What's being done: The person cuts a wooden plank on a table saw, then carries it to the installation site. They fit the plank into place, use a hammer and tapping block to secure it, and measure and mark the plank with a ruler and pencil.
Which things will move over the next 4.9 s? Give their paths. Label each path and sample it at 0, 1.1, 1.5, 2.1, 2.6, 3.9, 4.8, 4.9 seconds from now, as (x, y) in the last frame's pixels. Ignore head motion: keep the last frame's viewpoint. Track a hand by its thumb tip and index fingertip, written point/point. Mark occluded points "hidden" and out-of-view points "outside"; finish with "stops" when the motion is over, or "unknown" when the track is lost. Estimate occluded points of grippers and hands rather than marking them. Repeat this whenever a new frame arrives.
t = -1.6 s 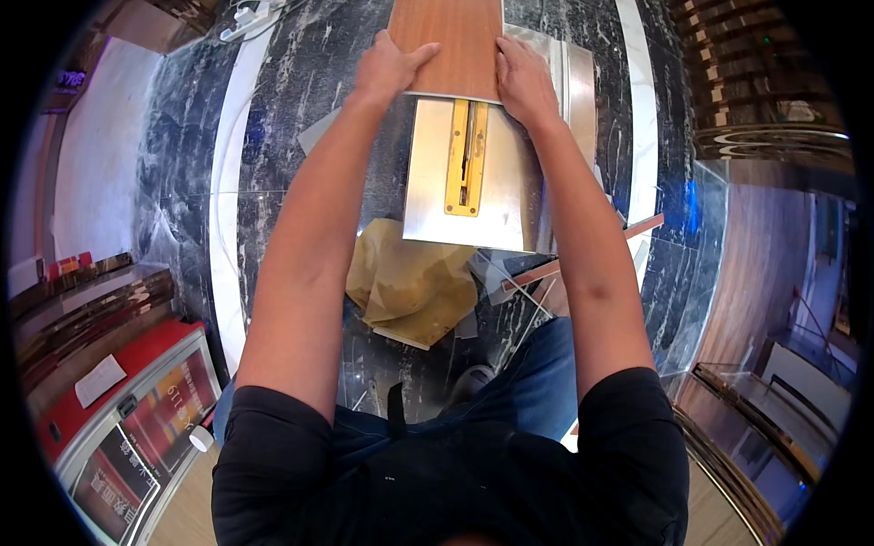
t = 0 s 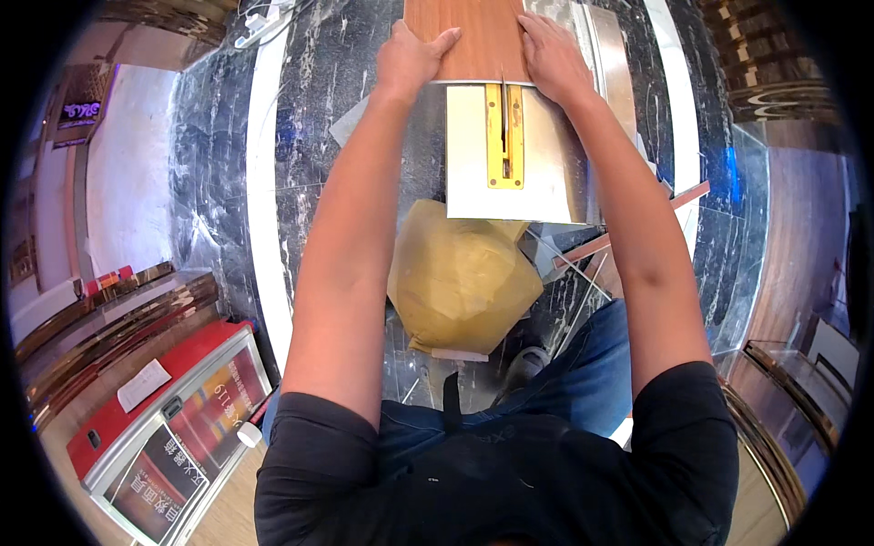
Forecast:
wide reddish-brown wooden plank: (466, 33) (463, 39) (465, 46) (464, 62) (465, 78) (466, 89) (470, 112) (470, 110)
left hand: (460, 34)/(406, 34) (460, 62)/(407, 58) (459, 77)/(404, 67) (458, 105)/(407, 85) (458, 137)/(404, 118) (459, 94)/(398, 80) (457, 135)/(396, 114) (461, 135)/(398, 114)
right hand: (527, 33)/(521, 14) (531, 64)/(526, 43) (532, 79)/(528, 56) (532, 109)/(528, 82) (532, 142)/(531, 111) (531, 195)/(531, 160) (522, 247)/(534, 230) (508, 239)/(512, 233)

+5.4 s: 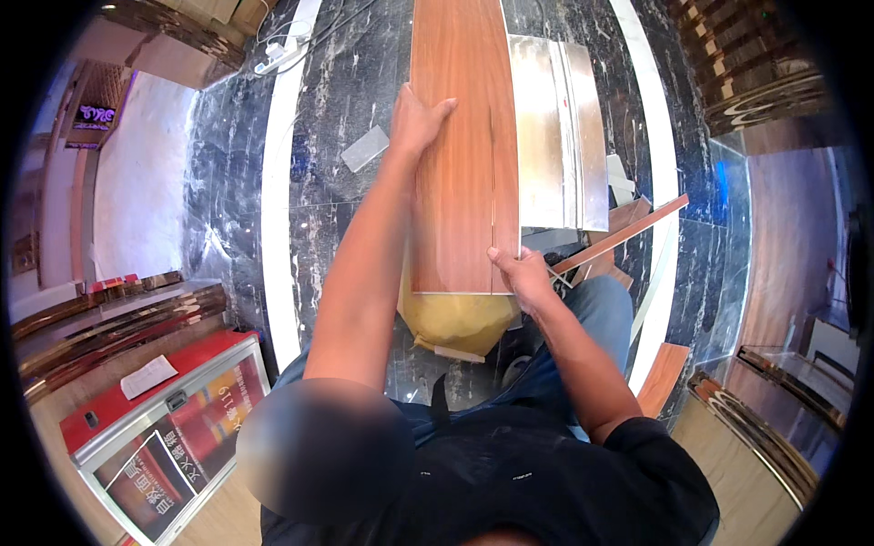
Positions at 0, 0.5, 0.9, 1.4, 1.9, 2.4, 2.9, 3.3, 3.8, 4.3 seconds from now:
wide reddish-brown wooden plank: (466, 136) (469, 150) (468, 159) (466, 170) (466, 174) (466, 183) (467, 189) (467, 200) (467, 194) (471, 208)
left hand: (451, 109)/(410, 94) (458, 119)/(415, 101) (458, 133)/(406, 110) (456, 138)/(402, 117) (456, 119)/(413, 100) (458, 126)/(416, 110) (459, 140)/(417, 123) (458, 154)/(414, 135) (458, 157)/(408, 135) (459, 168)/(404, 146)
right hand: (490, 253)/(491, 256) (492, 267)/(492, 268) (490, 284)/(490, 283) (492, 239)/(495, 241) (492, 256)/(494, 256) (492, 277)/(492, 273) (493, 291)/(492, 287) (495, 294)/(495, 288) (494, 254)/(502, 250) (493, 266)/(502, 261)

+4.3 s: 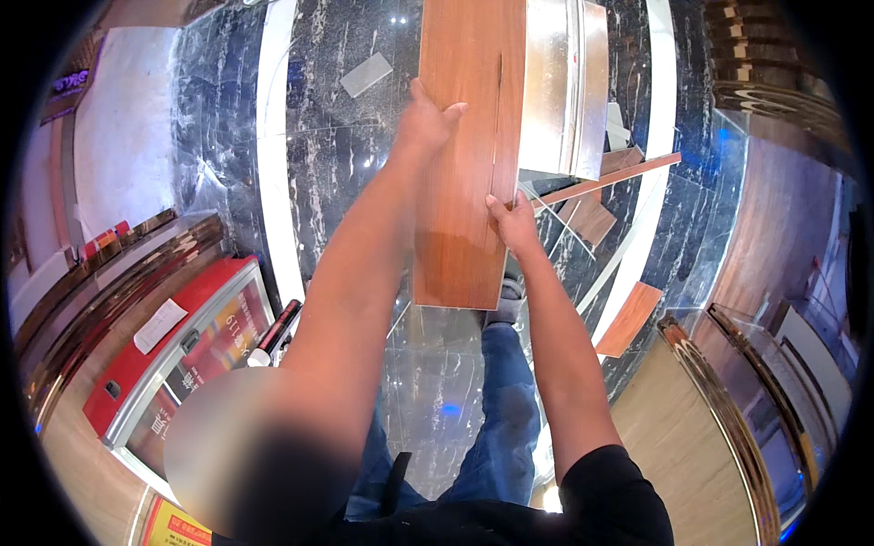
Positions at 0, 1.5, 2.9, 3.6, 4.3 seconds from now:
wide reddish-brown wooden plank: (470, 143) (464, 158) (463, 160) (466, 170) (462, 176)
left hand: (462, 107)/(407, 82) (457, 181)/(411, 153) (454, 129)/(424, 124) (456, 159)/(428, 159) (452, 127)/(423, 124)
right hand: (487, 197)/(495, 192) (480, 262)/(486, 251) (483, 238)/(489, 232) (481, 274)/(487, 264) (476, 289)/(483, 277)

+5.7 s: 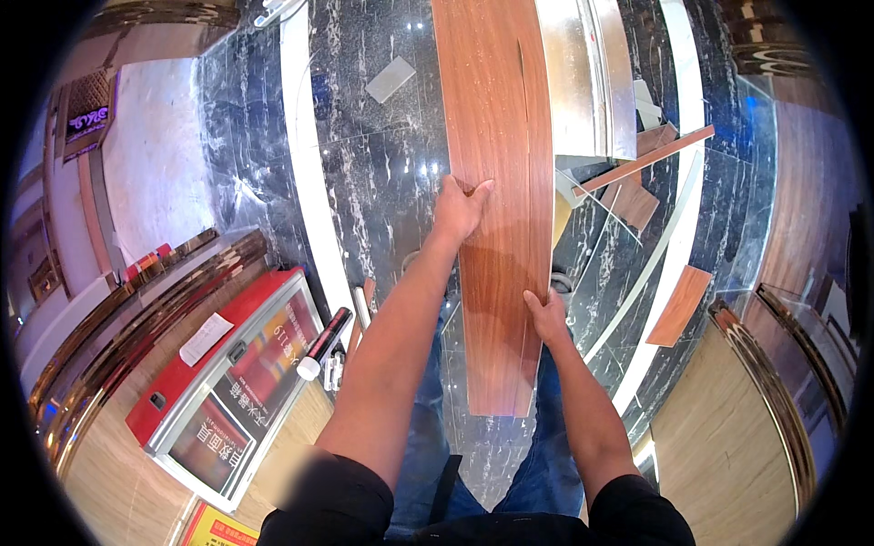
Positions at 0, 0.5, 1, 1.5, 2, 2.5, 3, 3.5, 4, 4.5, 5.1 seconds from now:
wide reddish-brown wooden plank: (501, 183) (503, 195) (500, 202) (502, 209) (501, 213) (499, 216) (499, 225) (493, 226) (373, 179) (360, 94) (363, 26)
long narrow wooden offcut strip: hidden hidden hidden hidden hidden hidden hidden hidden (647, 186) (636, 112) (619, 37)
left hand: (491, 186)/(459, 187) (492, 217)/(461, 217) (492, 244)/(462, 242) (493, 263)/(463, 262) (493, 281)/(464, 279) (493, 294)/(466, 291) (494, 299)/(466, 294) (493, 302)/(471, 293) (408, 280)/(406, 271) (363, 166)/(376, 178) (319, 113)/(338, 131)
right hand: (526, 292)/(530, 286) (524, 318)/(528, 313) (520, 337)/(525, 330) (521, 349)/(525, 342) (520, 362)/(523, 353) (521, 371)/(522, 366) (521, 374)/(523, 369) (521, 378)/(524, 373) (618, 273)/(640, 271) (654, 110)/(670, 101) outside

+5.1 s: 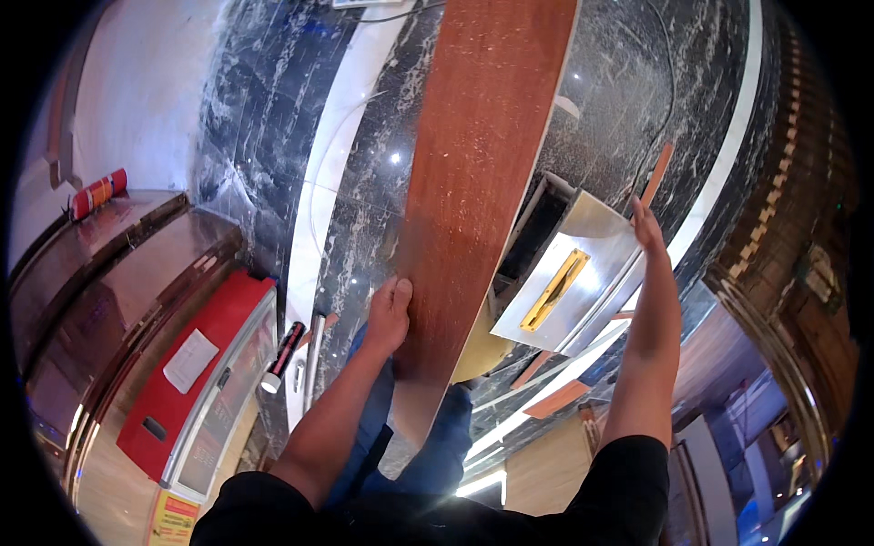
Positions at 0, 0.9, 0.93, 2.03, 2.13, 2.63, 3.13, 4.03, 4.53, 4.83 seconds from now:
wide reddish-brown wooden plank: (471, 184) hidden hidden (116, 105) hidden hidden hidden hidden hidden hidden
left hand: (401, 281)/(405, 291) (128, 401)/(161, 353) (123, 405)/(150, 364) (116, 303)/(120, 302) (118, 234)/(125, 235) (52, 194)/(55, 194) unknown
right hand: (635, 195)/(633, 201) (523, 539)/(547, 531) (507, 539)/(535, 541) (121, 118)/(148, 98) unknown

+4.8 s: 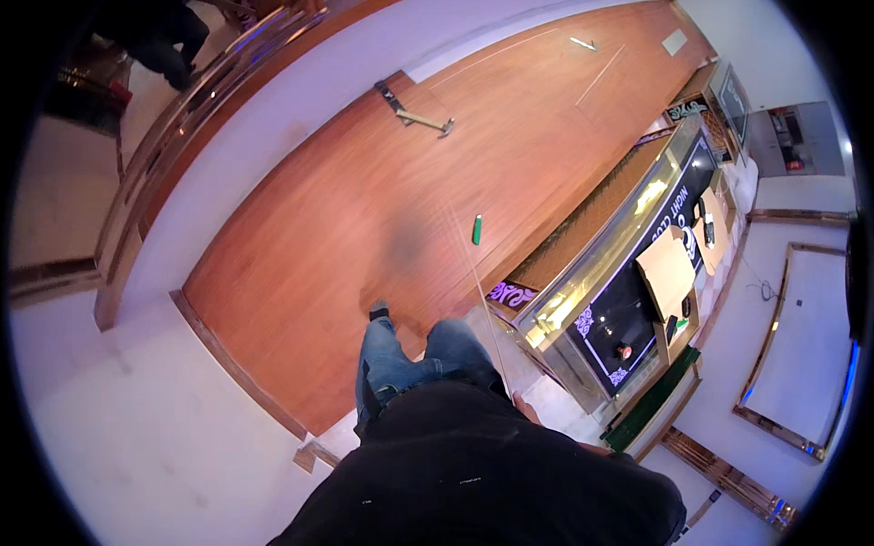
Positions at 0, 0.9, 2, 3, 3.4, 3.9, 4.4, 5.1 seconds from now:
wide reddish-brown wooden plank: (485, 308) (616, 121) (589, 18) (488, 61) (480, 47) (472, 47) stops
right hand: (516, 393)/(505, 410) (658, 180)/(646, 207) (610, 8)/(616, 14) (544, 44)/(542, 53) (542, 26)/(540, 29) (540, 19)/(537, 22) stops

